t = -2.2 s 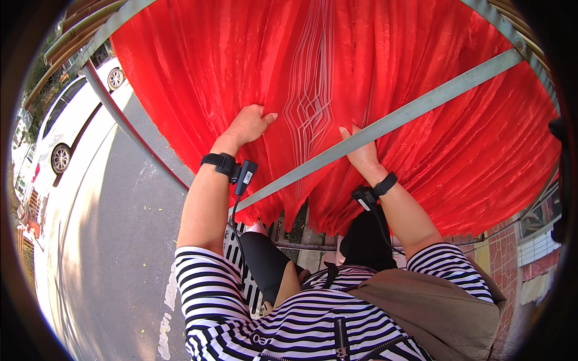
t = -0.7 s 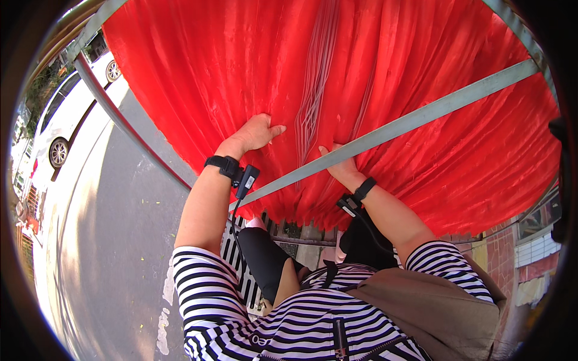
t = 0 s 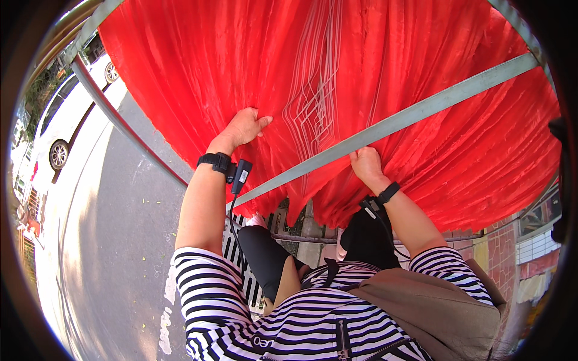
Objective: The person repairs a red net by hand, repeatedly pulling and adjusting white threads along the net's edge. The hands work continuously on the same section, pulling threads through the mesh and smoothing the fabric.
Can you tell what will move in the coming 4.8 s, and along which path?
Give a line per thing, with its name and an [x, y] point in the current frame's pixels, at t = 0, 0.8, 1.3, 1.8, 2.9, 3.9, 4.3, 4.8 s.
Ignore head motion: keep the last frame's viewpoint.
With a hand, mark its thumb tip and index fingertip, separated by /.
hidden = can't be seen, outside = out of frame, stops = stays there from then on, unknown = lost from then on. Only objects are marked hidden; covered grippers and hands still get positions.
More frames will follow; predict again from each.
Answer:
red net fabric with white threads: [312, 104] [325, 125] [330, 166] [329, 135] [325, 169] [333, 167] stops
left hand: [271, 119]/[259, 126] [259, 136]/[263, 138] [312, 196]/[304, 187] [310, 183]/[306, 185] [292, 192]/[288, 196] [301, 191]/[296, 194] [318, 209]/[312, 206] [308, 202]/[310, 203]
right hand: [347, 148]/[354, 151] [353, 148]/[359, 151] [342, 151]/[349, 156] [332, 163]/[338, 166] [344, 193]/[346, 194] [353, 194]/[356, 196] [348, 189]/[354, 191] [360, 180]/[364, 184]

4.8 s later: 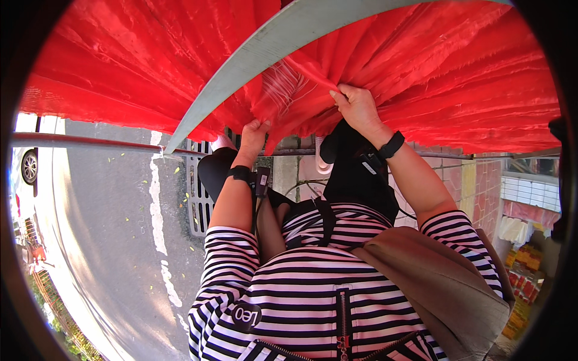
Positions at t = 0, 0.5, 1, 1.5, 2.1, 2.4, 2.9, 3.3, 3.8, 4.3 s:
red net fabric with white threads: [294, 81] [293, 77] [287, 81] [283, 84] [287, 88] [288, 88] [290, 93] [293, 96] stops
left hand: [269, 121]/[272, 121] [269, 118]/[275, 117] [274, 123]/[279, 124] [254, 118]/[260, 115] [240, 117]/[245, 119] [237, 112]/[241, 112] [262, 127]/[265, 126] [284, 141]/[285, 141] [263, 143]/[264, 145] [256, 147]/[257, 150]
right hand: [332, 92]/[339, 97] [330, 99]/[328, 100] [293, 129]/[295, 117] [298, 130]/[300, 133] [311, 127]/[315, 132] [315, 123]/[316, 127] [312, 116]/[307, 121] [317, 107]/[309, 112] [334, 104]/[329, 110] [343, 101]/[338, 108]

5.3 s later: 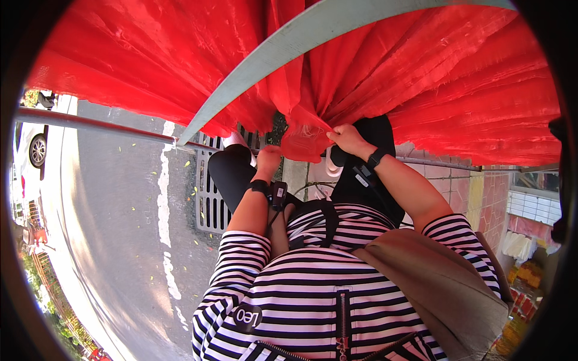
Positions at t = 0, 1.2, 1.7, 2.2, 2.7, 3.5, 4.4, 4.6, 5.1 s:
red net fabric with white threads: [303, 90] [229, 30] [229, 30] outside outside outside [246, 8] [246, 2] outside
left hand: [280, 151]/[278, 150] [185, 109]/[193, 100] [188, 28]/[189, 6] [208, 5]/outside [179, 3]/[182, 7] [220, 14]/[203, 8] [196, 15]/[185, 33] [205, 14]/[194, 32] outside/[188, 8]
right hand: [327, 133]/[333, 140] [251, 65]/[250, 43] [221, 31]/outside [236, 18]/[241, 14] [282, 5]/[285, 6] [226, 38]/[220, 24] [276, 28]/[284, 30] [265, 28]/[276, 22] outside

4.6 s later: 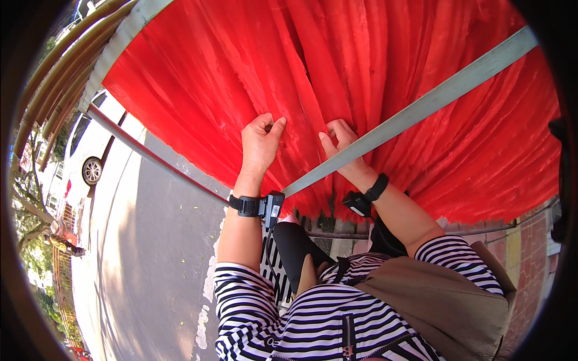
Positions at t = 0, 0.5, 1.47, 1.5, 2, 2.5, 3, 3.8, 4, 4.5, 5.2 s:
red net fabric with white threads: [307, 108] [299, 86] [306, 91] [306, 93] [305, 92] [301, 97] [295, 87] [303, 101] [308, 101] [302, 108] [310, 111]
left hand: [283, 119]/[275, 131] [292, 99]/[273, 114] [264, 101]/[258, 110] [263, 101]/[257, 111] [265, 101]/[254, 120] [282, 86]/[264, 102] [278, 80]/[267, 94] [252, 73]/[246, 84] [253, 70]/[247, 81] [293, 122]/[279, 131] [288, 134]/[282, 135]
right hand: [322, 133]/[329, 128] [300, 101]/[308, 102] [334, 100]/[345, 112] [335, 101]/[346, 113] [339, 103]/[349, 114] [320, 116]/[327, 122] [296, 99]/[306, 97] [336, 82]/[344, 90] [338, 82]/[347, 89] [315, 116]/[325, 117] [326, 138]/[333, 142]

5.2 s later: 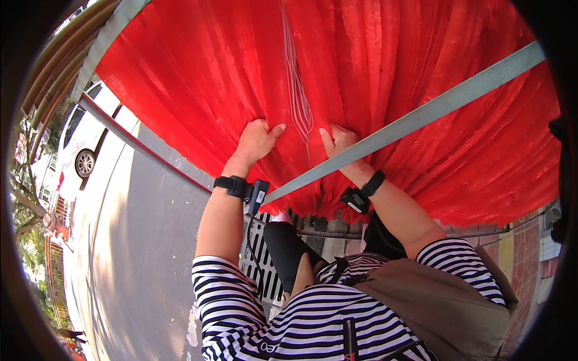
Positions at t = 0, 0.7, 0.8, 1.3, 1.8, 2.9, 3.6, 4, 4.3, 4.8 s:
red net fabric with white threads: [305, 104] [306, 109] [307, 107] [310, 109] [312, 116] [329, 127] [317, 120] [315, 113] [321, 127] [325, 132]
left hand: [282, 126]/[276, 127] [273, 119]/[264, 128] [277, 120]/[267, 128] [297, 141]/[281, 142] [295, 141]/[282, 146] [278, 136]/[267, 140] [289, 143]/[280, 148] [279, 147]/[275, 147] [241, 191]/[247, 193] [306, 185]/[299, 179]
right hand: [321, 130]/[329, 135] [345, 127]/[350, 132] [342, 129]/[347, 132] [322, 142]/[328, 142] [321, 146]/[331, 153] [367, 149]/[372, 150] [339, 159]/[346, 162] [330, 163]/[338, 167] [332, 168]/[341, 173] [338, 167]/[340, 166]

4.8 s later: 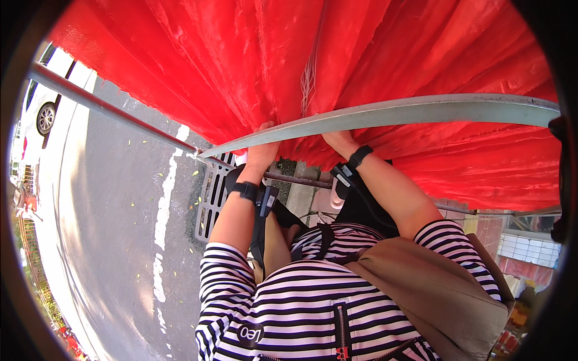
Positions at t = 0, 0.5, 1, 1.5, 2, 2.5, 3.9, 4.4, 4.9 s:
red net fabric with white threads: [311, 77] [319, 86] [319, 76] [323, 114] [333, 83] [331, 85] [318, 127] stops
left hand: [281, 134]/[273, 125] [292, 115]/[282, 122] [274, 115]/[269, 114] [264, 107]/[259, 110] [295, 133]/[289, 135] [312, 140]/[306, 131] [291, 144]/[289, 146] [277, 143]/[276, 142] [266, 139]/[263, 142]
right hand: [319, 117]/[321, 116] [325, 123]/[326, 122] [345, 123]/[346, 123] [361, 126]/[363, 125] [354, 133]/[359, 139] [348, 134]/[353, 139] [342, 146]/[343, 145] [353, 145]/[356, 145] [365, 144]/[367, 142]

